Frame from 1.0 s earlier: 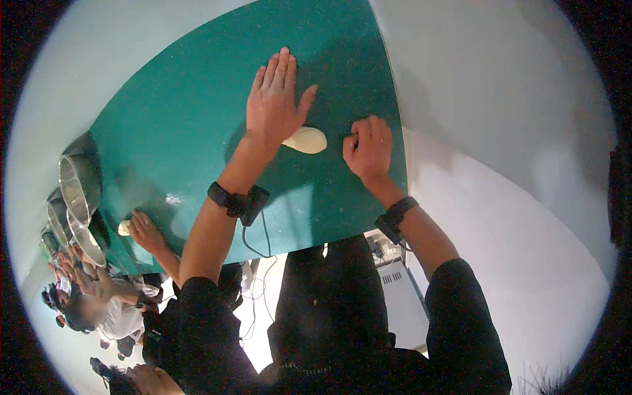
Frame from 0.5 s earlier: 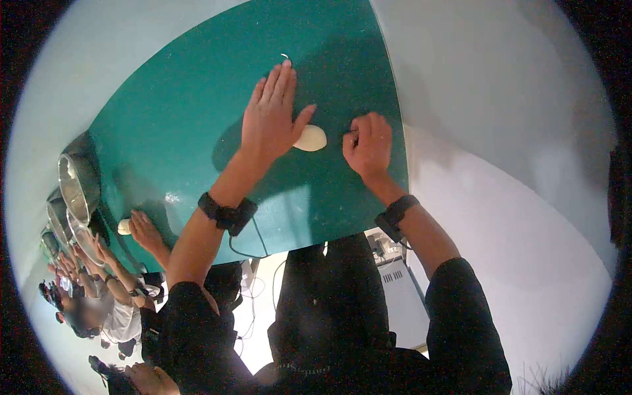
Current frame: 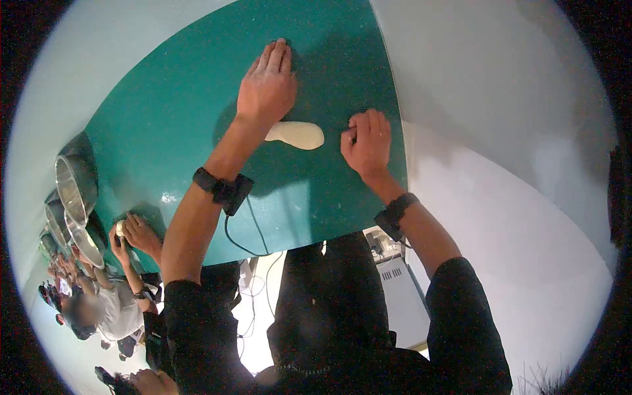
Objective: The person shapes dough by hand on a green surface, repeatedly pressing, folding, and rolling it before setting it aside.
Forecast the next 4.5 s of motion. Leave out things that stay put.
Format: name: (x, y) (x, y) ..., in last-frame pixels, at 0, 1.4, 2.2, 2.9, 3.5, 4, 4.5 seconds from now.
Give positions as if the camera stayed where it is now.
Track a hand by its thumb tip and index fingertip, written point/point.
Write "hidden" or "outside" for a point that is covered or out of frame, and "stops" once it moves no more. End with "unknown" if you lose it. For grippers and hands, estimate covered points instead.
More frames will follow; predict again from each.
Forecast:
pale dough piece: (296, 135) (311, 119) (323, 165) (325, 169) (333, 138) (318, 130) (318, 130)
left hand: (292, 74)/(288, 44) (299, 132)/(302, 106) (317, 177)/(316, 159) (327, 174)/(325, 152) (334, 96)/(333, 84) (259, 113)/(255, 102) (193, 124)/(173, 110)

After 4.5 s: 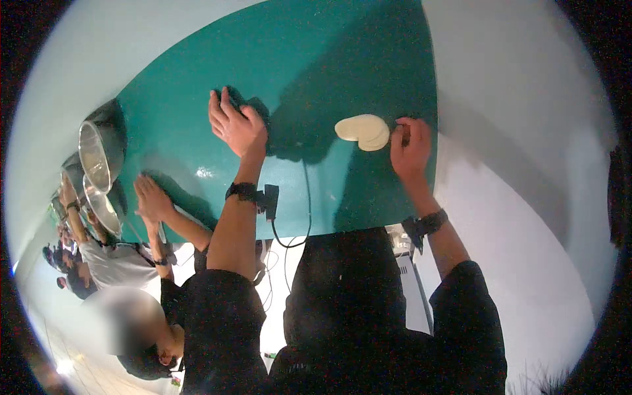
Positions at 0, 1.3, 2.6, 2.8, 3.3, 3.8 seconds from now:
pale dough piece: (364, 131) (387, 132) (379, 89) (380, 94) (390, 118) (388, 89)
right hand: (396, 130)/(401, 121) (375, 140)/(386, 134) (365, 32)/(370, 32) (371, 44)/(377, 47) (376, 107)/(384, 107) (376, 77)/(384, 73)

